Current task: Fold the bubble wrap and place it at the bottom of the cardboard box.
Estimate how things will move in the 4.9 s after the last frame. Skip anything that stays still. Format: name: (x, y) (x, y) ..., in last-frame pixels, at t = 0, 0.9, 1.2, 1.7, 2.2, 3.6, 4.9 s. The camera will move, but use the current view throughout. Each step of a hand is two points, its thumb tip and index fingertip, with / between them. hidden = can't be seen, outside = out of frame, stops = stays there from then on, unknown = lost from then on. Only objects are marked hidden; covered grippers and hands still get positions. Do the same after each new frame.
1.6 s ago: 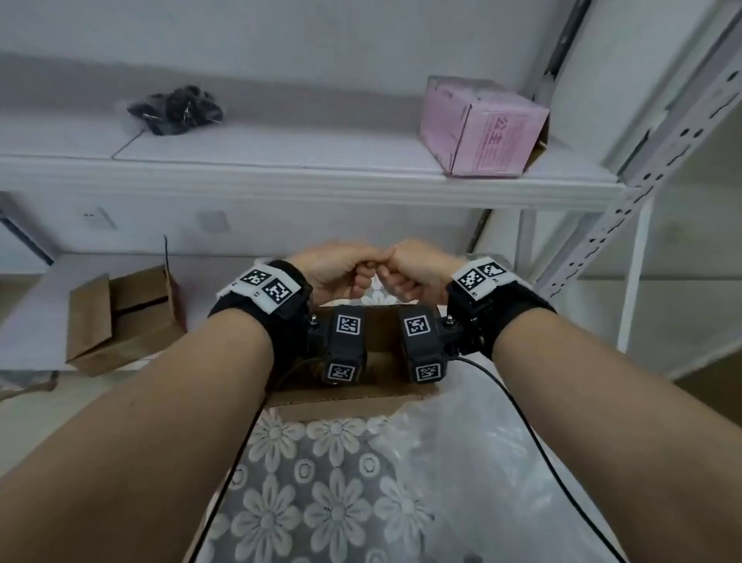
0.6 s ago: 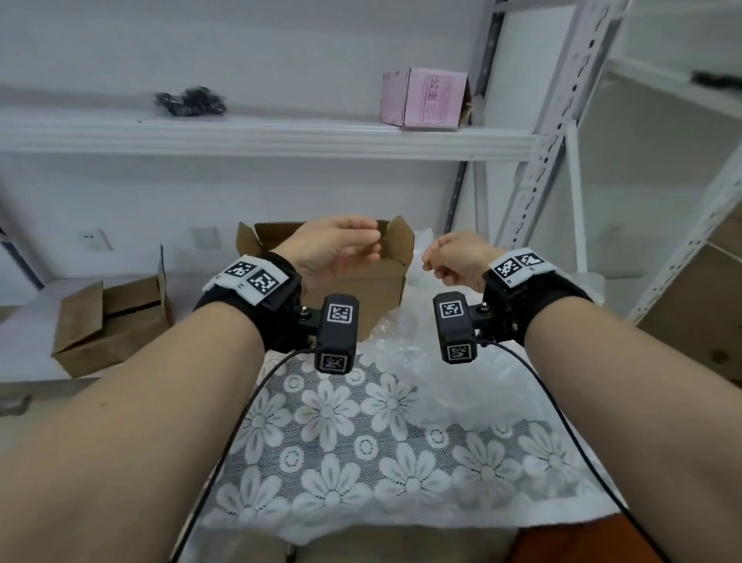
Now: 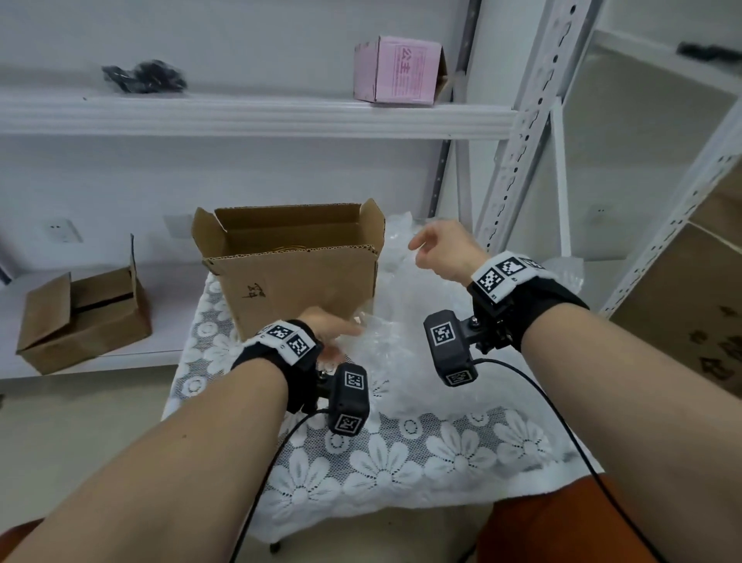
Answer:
clear bubble wrap sheet: (406, 319) (409, 220) (374, 189) (344, 215) (337, 211) (293, 173) (327, 200)
left hand: (365, 335)/(343, 337) (380, 254)/(395, 247) (327, 238)/(353, 220) (284, 236)/(293, 222) (241, 217)/(269, 206) (215, 144)/(241, 163) (247, 188)/(250, 191)
right hand: (424, 260)/(408, 249) (443, 138)/(444, 148) (451, 121)/(484, 68) (397, 206)/(430, 209) (415, 234)/(408, 227) (335, 217)/(337, 156) (363, 183)/(348, 176)

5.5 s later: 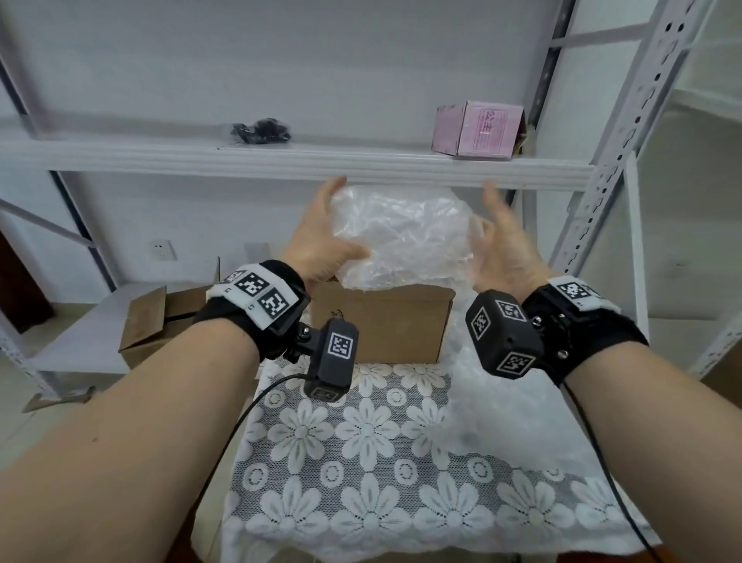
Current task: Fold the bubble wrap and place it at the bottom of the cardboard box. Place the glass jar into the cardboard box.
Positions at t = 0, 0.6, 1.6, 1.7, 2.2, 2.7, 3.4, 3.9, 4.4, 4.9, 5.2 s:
clear bubble wrap sheet: (403, 236) (410, 199) (397, 266) (405, 264) (413, 265) (398, 253) (395, 287) hidden hidden hidden hidden
amber glass jar: hidden (378, 283) (380, 292) (380, 292) (377, 279) (344, 242) (352, 263) (376, 268) (377, 282) (379, 282) (386, 289)
left hand: (370, 254)/(346, 177) (368, 279)/(365, 283) (380, 295)/(367, 304) (377, 305)/(360, 309) (371, 280)/(360, 283) (342, 245)/(336, 247) (353, 263)/(347, 264) (388, 286)/(383, 289) (343, 291)/(352, 274) (342, 287)/(351, 265) (353, 281)/(354, 268)
right hand: (477, 179)/(443, 215) (423, 204)/(420, 213) (406, 290)/(408, 286) (415, 288)/(420, 284) (436, 272)/(432, 272) (397, 266)/(407, 272) (399, 299)/(411, 295) (381, 298)/(374, 279) (400, 289)/(395, 294) (388, 299)/(391, 303) (409, 296)/(407, 301)

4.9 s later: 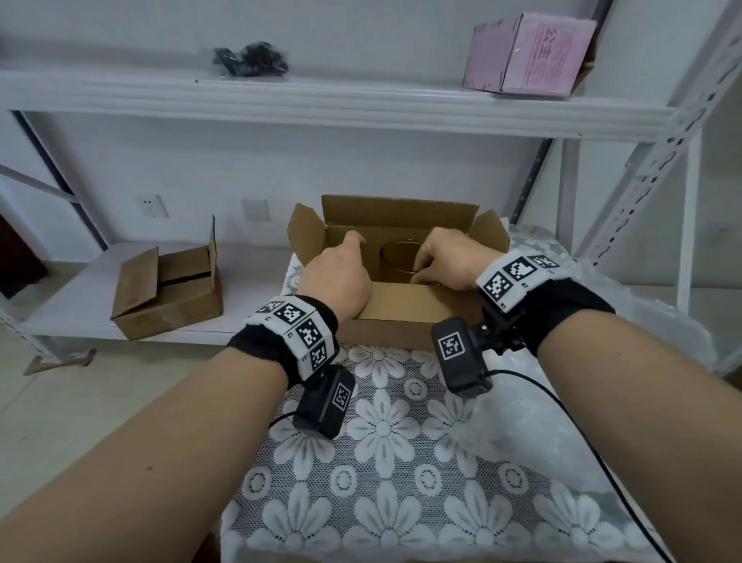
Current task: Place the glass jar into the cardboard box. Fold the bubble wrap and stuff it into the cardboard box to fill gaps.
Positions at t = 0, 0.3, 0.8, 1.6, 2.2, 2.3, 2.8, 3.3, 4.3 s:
clear bubble wrap sheet: (522, 424) (522, 424) (522, 424) (522, 424) (522, 424) (522, 424) (522, 424) (522, 424) (551, 363)
amber glass jar: (401, 260) (410, 268) (397, 258) (400, 263) (449, 282) stops
large open cardboard box: (397, 290) (398, 291) (395, 290) (399, 288) (420, 318) stops
left hand: (353, 262)/(364, 234) (367, 255)/(368, 238) (404, 322)/(375, 287) (416, 307)/(387, 285) (446, 249)/(440, 245) (463, 238)/(455, 245) (482, 322)/(459, 339) (525, 451)/(496, 360) (466, 329)/(489, 335)
right hand: (410, 278)/(412, 281) (434, 274)/(431, 279) (412, 278)/(412, 277) (415, 282)/(418, 273) (498, 217)/(489, 206) (517, 222)/(512, 215) (574, 304)/(555, 289) (562, 355)/(563, 353) (562, 344)/(614, 350)

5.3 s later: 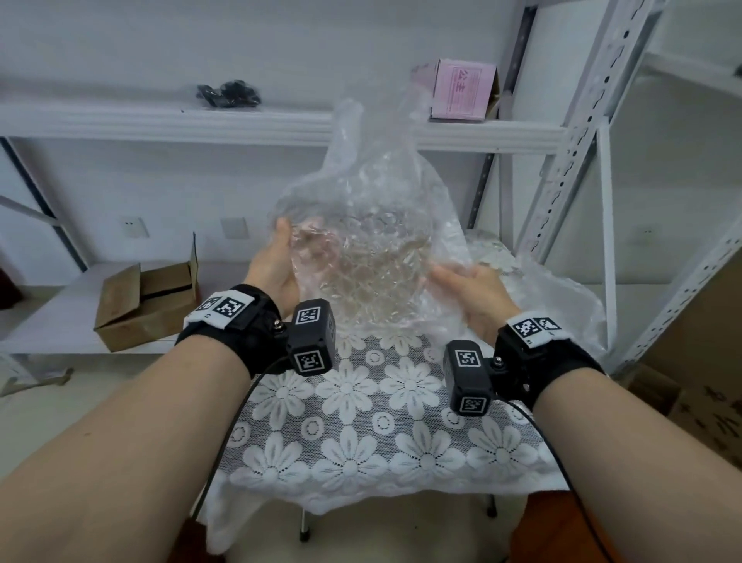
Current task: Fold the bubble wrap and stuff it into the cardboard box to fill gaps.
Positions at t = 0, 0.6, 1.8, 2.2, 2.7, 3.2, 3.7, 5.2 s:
clear bubble wrap sheet: (373, 232) (359, 243) (352, 221) (341, 225) (362, 219) (353, 259) (342, 258) (350, 245)
left hand: (290, 219)/(306, 240) (285, 255)/(304, 260) (291, 234)/(293, 249) (340, 251)/(331, 245) (328, 269)/(333, 252) (323, 284)/(337, 275) (333, 281)/(339, 266) (330, 235)/(359, 245)
right hand: (424, 263)/(429, 272) (466, 269)/(482, 250) (445, 243)/(445, 271) (415, 247)/(433, 283) (433, 239)/(447, 197) (381, 221)/(401, 171) (370, 247)/(364, 240) (328, 305)/(353, 230)

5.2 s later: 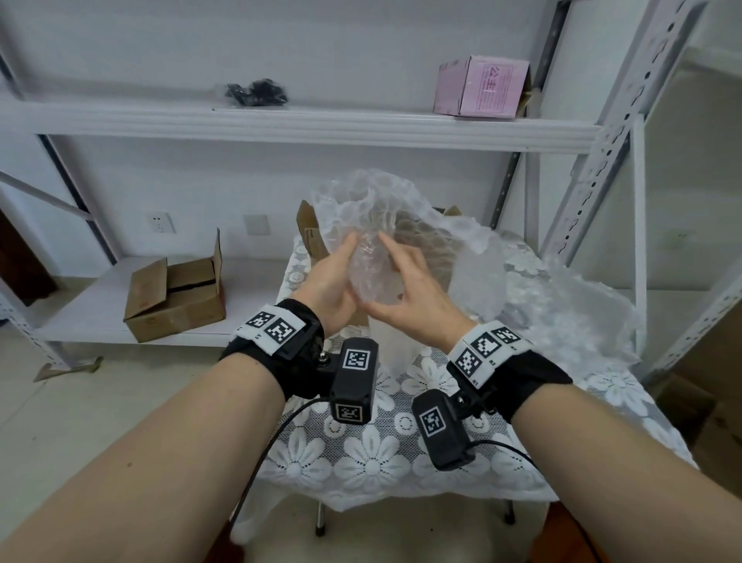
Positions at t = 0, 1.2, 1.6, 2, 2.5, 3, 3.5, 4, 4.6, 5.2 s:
clear bubble wrap sheet: (383, 244) (386, 276) (389, 289) (381, 301) (399, 319) (412, 312) (378, 292) (375, 293) (382, 282) (368, 285)
left hand: (357, 233)/(385, 244) (390, 282)/(386, 266) (387, 269)/(393, 265) (381, 275)/(381, 262) (365, 278)/(367, 270) (406, 291)/(409, 289) (381, 293)/(375, 279) (380, 296)/(377, 284) (388, 309)/(392, 303) (374, 273)/(371, 282)
right hand: (354, 304)/(380, 229) (389, 257)/(383, 276) (398, 265)/(433, 245) (398, 275)/(404, 267) (417, 275)/(416, 267) (430, 275)/(427, 272) (423, 241)/(424, 224) (380, 295)/(390, 222) (397, 283)/(396, 264) (373, 296)/(372, 280)

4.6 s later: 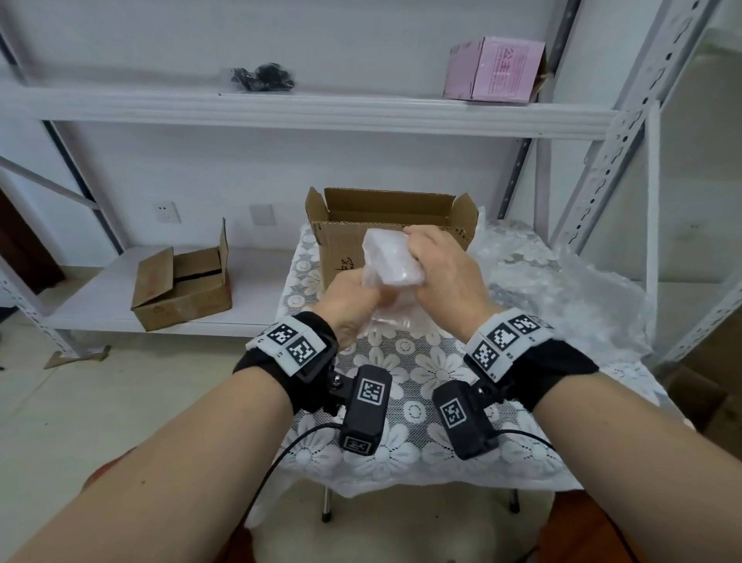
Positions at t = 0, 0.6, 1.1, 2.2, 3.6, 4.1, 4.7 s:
clear bubble wrap sheet: (392, 269) (378, 272) (390, 261) (430, 201) (344, 230) (344, 230) (358, 234)
large open cardboard box: (385, 226) (385, 226) (385, 226) (382, 247) (370, 237) (373, 242) (383, 248)
left hand: (399, 297)/(402, 291) (384, 260)/(380, 270) (383, 264)/(385, 253) (387, 251)/(379, 242) (350, 252)/(349, 213) (334, 239)/(340, 211) (349, 243)/(364, 225)
right hand: (408, 271)/(406, 251) (384, 283)/(382, 267) (386, 270)/(392, 242) (455, 199)/(444, 202) (350, 244)/(347, 235) (352, 242)/(335, 252) (358, 245)/(360, 261)

